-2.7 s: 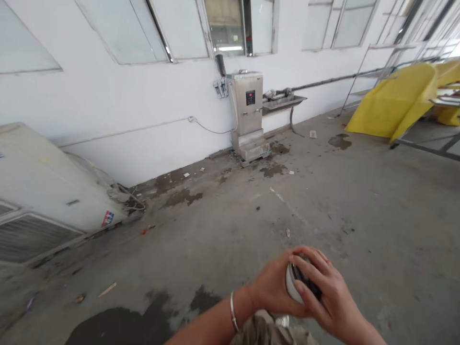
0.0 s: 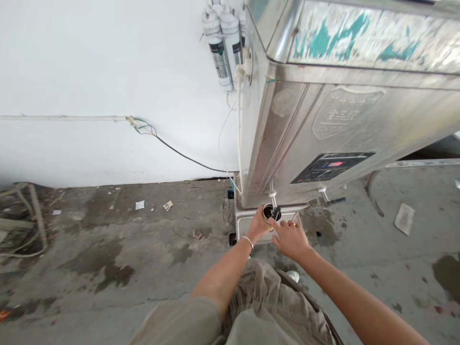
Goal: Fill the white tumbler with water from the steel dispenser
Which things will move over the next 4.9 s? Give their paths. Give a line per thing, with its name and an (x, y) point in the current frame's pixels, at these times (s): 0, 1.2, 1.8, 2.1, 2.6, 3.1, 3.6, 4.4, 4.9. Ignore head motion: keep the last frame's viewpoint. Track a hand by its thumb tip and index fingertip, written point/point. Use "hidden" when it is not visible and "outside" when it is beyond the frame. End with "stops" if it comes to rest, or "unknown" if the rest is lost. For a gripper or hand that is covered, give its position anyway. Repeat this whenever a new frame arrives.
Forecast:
black tap lever: (277, 212) (282, 217) (283, 218) (282, 218) (281, 219) (281, 216) (283, 216) (287, 214) (287, 214)
right hand: (275, 237)/(271, 220) (270, 244)/(273, 237) (270, 232)/(278, 228) (267, 232)/(276, 227) (265, 233)/(273, 228) (274, 239)/(270, 223) (286, 237)/(277, 224) (296, 232)/(284, 221) (280, 235)/(285, 216)

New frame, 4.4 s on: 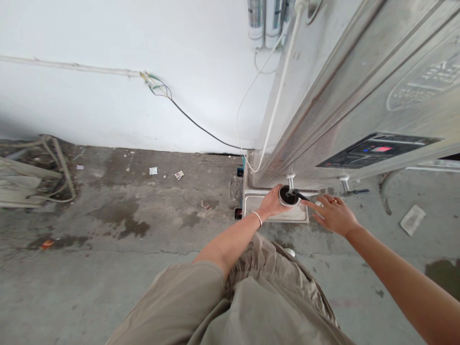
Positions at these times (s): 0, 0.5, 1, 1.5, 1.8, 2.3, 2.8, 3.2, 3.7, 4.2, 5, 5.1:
left hand: (292, 209)/(287, 188) (293, 209)/(287, 186) (291, 207)/(285, 187) (291, 206)/(286, 186) (292, 206)/(285, 185) (294, 206)/(288, 185) (298, 205)/(292, 184) (301, 206)/(296, 188) (301, 207)/(294, 187) (300, 206)/(293, 186) (294, 204)/(288, 186) (292, 204)/(287, 186)
right hand: (316, 214)/(304, 202) (300, 214)/(307, 197) (286, 213)/(294, 206) (285, 213)/(296, 203) (285, 214)/(298, 202) (288, 213)/(302, 202) (293, 213)/(308, 203) (297, 215)/(309, 203) (297, 216)/(309, 203) (294, 216)/(308, 203) (290, 215)/(306, 203) (288, 214)/(305, 203)

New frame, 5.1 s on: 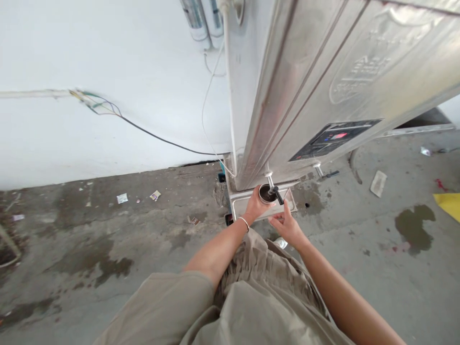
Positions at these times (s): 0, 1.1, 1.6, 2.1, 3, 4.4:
right hand: (270, 219)/(285, 201) (261, 220)/(281, 203) unknown

